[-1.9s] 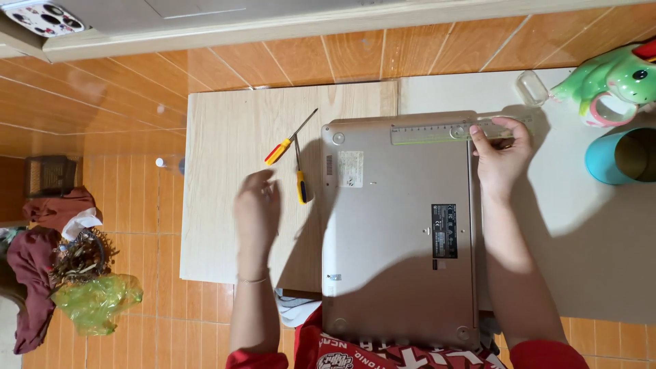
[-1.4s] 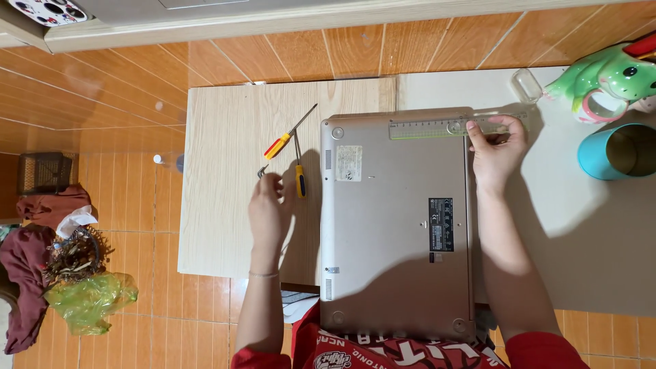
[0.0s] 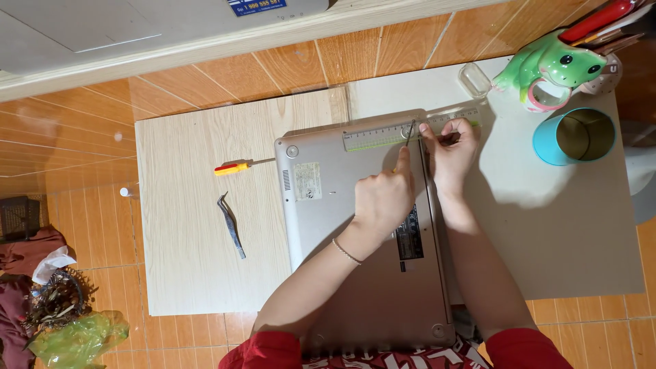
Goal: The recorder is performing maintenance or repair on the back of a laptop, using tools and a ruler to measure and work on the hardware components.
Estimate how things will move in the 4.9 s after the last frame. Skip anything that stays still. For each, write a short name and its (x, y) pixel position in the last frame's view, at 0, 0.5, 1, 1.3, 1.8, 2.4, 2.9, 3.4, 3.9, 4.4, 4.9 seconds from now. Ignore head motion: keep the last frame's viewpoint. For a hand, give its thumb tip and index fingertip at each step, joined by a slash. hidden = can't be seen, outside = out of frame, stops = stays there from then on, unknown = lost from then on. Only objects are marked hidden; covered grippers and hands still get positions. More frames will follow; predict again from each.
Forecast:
silver laptop: (364, 231) (364, 231) (364, 231) (364, 231) (364, 231) (364, 231) (374, 234) (395, 221) (469, 237) (413, 232) (404, 226)
clear plastic ruler with green stripe: (412, 131) (413, 131) (412, 133) (411, 135) (410, 150) (372, 270) (288, 156) (319, 141) (343, 224) (308, 276) (276, 292)
yellow and black screwdriver: (404, 156) (406, 158) (348, 181) (314, 194) (258, 216) (264, 228) stops
left hand: (403, 173)/(402, 148) (410, 176)/(406, 145) (376, 155)/(376, 126) (258, 229)/(259, 216) (264, 243)/(256, 226) (354, 280)/(344, 237) (310, 145)/(316, 139) (334, 135)/(333, 136) (341, 228)/(340, 208) (301, 288)/(296, 258) (290, 287)/(278, 256)
right hand: (423, 125)/(444, 135) (423, 124)/(445, 134) (423, 125)/(446, 133) (419, 129)/(441, 133) (441, 152)/(448, 135) (407, 318)/(442, 281) (475, 324)/(470, 330) (470, 315)/(463, 327) (582, 256)/(586, 262) (489, 204)/(527, 185) (483, 200)/(511, 185)

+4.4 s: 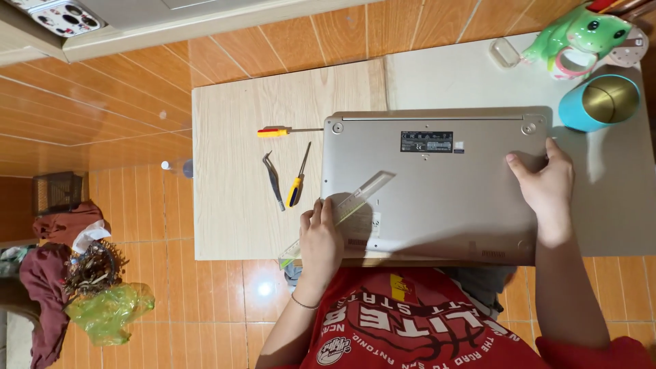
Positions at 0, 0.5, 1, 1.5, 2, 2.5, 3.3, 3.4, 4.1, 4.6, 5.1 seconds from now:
silver laptop: (435, 187) (426, 182) (425, 170) stops
clear plastic ruler with green stripe: (336, 216) (311, 216) (395, 183) (418, 170) (453, 154) (456, 135) (442, 128) (443, 128) (449, 102) (439, 92) (437, 91)
left hand: (329, 228)/(325, 199) (323, 214)/(315, 184) (409, 156)/(384, 119) (398, 133)/(389, 120) (403, 165)/(392, 155) (443, 220)/(442, 201) (446, 223)/(435, 185) (447, 223)/(434, 185) (447, 217)/(434, 179) (461, 203)/(441, 163) (463, 202)/(442, 160)
right hand: (511, 159)/(549, 142) (506, 152)/(534, 136) (393, 226)/(410, 180) (430, 225)/(437, 178) (502, 158)/(484, 139) (453, 134)/(454, 118) (434, 151)/(439, 111) (434, 152)/(438, 111) (435, 127)/(447, 98) (435, 109)/(435, 82) (430, 121)/(431, 83)

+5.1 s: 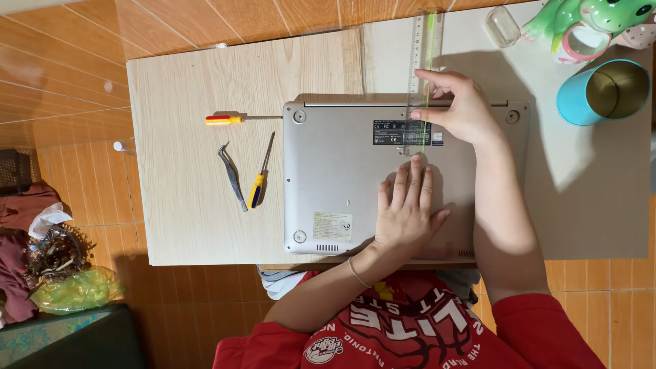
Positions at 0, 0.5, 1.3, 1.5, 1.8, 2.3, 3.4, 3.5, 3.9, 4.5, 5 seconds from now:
yellow and black screwdriver: (261, 175) (261, 175) (261, 175) (261, 175) (261, 175) (241, 164) (339, 146) (350, 145) (365, 149) (370, 144) (371, 150)
left hand: (446, 212)/(425, 166) (446, 211)/(425, 167) (447, 211)/(426, 169) (447, 210)/(425, 165) (260, 142)/(252, 133) (251, 173)/(246, 163) (356, 133)/(347, 137) (366, 137)/(371, 135) (384, 140)/(392, 149) (394, 150)/(384, 150) (397, 146)/(385, 153)

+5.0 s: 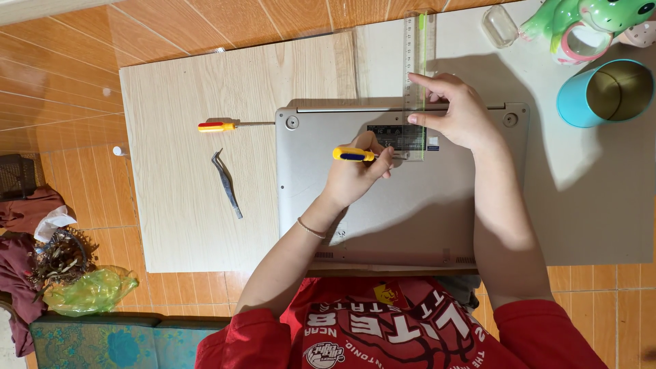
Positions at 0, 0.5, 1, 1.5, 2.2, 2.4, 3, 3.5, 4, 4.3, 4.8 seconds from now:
clear plastic ruler with green stripe: (418, 87) (419, 87) (421, 87) (421, 87) (420, 88) (419, 88) (417, 89) (417, 90) (425, 89) (433, 104) (390, 150)
yellow and black screwdriver: (367, 155) (370, 156) (373, 162) (370, 160) (363, 113) (365, 114) (371, 121) (365, 119) (241, 156) (255, 169) (254, 157)
left hand: (392, 151)/(381, 158) (394, 150)/(382, 159) (395, 153)/(378, 164) (390, 151)/(376, 164) (386, 105)/(376, 118) (388, 105)/(377, 119) (392, 113)/(379, 122) (383, 109)/(375, 121) (257, 164)/(247, 179) (265, 179)/(257, 187) (310, 197)/(307, 187)
right hand: (411, 123)/(409, 76) (411, 123)/(409, 76) (412, 123)/(411, 75) (412, 123)/(410, 74) (411, 123)/(409, 76) (411, 123)/(410, 76) (410, 123)/(409, 76) (409, 124)/(408, 76) (412, 124)/(416, 74) (420, 140)/(417, 89) (362, 185)/(365, 151)

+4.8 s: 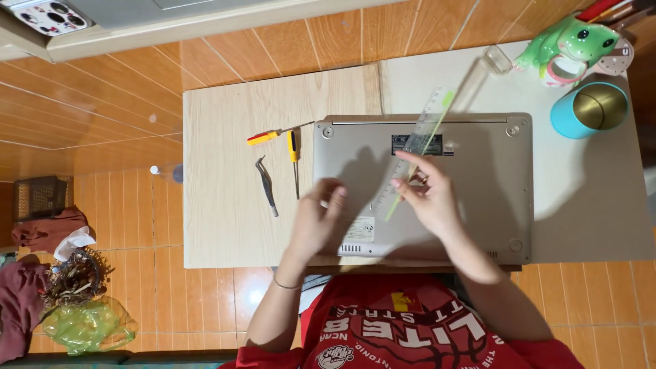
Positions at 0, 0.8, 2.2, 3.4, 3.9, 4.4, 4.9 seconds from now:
clear plastic ruler with green stripe: (414, 153) (393, 149) (398, 147) stops
left hand: (344, 191)/(341, 184) (337, 143)/(336, 132) (376, 182)/(362, 147) (375, 180)/(362, 145) stops

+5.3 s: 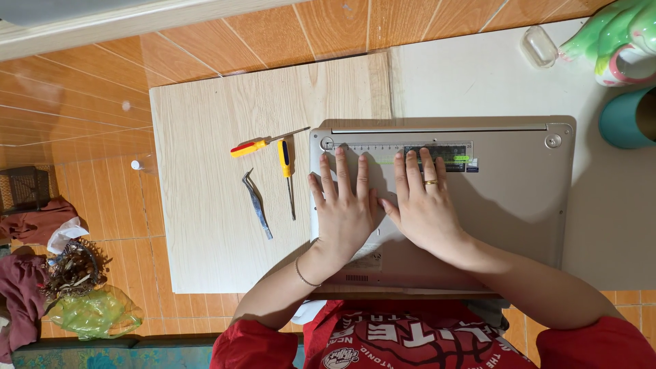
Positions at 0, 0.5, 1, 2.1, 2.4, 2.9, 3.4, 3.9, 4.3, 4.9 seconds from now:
yellow and black screwdriver: (286, 174) (286, 174) (286, 174) (286, 174) (286, 174) (286, 174) (286, 174) (286, 175) (247, 152) (293, 154)
left hand: (372, 192)/(360, 155) (372, 192)/(360, 156) (371, 194)/(359, 156) (372, 192)/(359, 156) (372, 193)/(359, 157) (372, 191)/(359, 155) (266, 195)/(251, 189) (294, 190)/(282, 194) (268, 164)/(275, 169) (312, 146)/(302, 153)

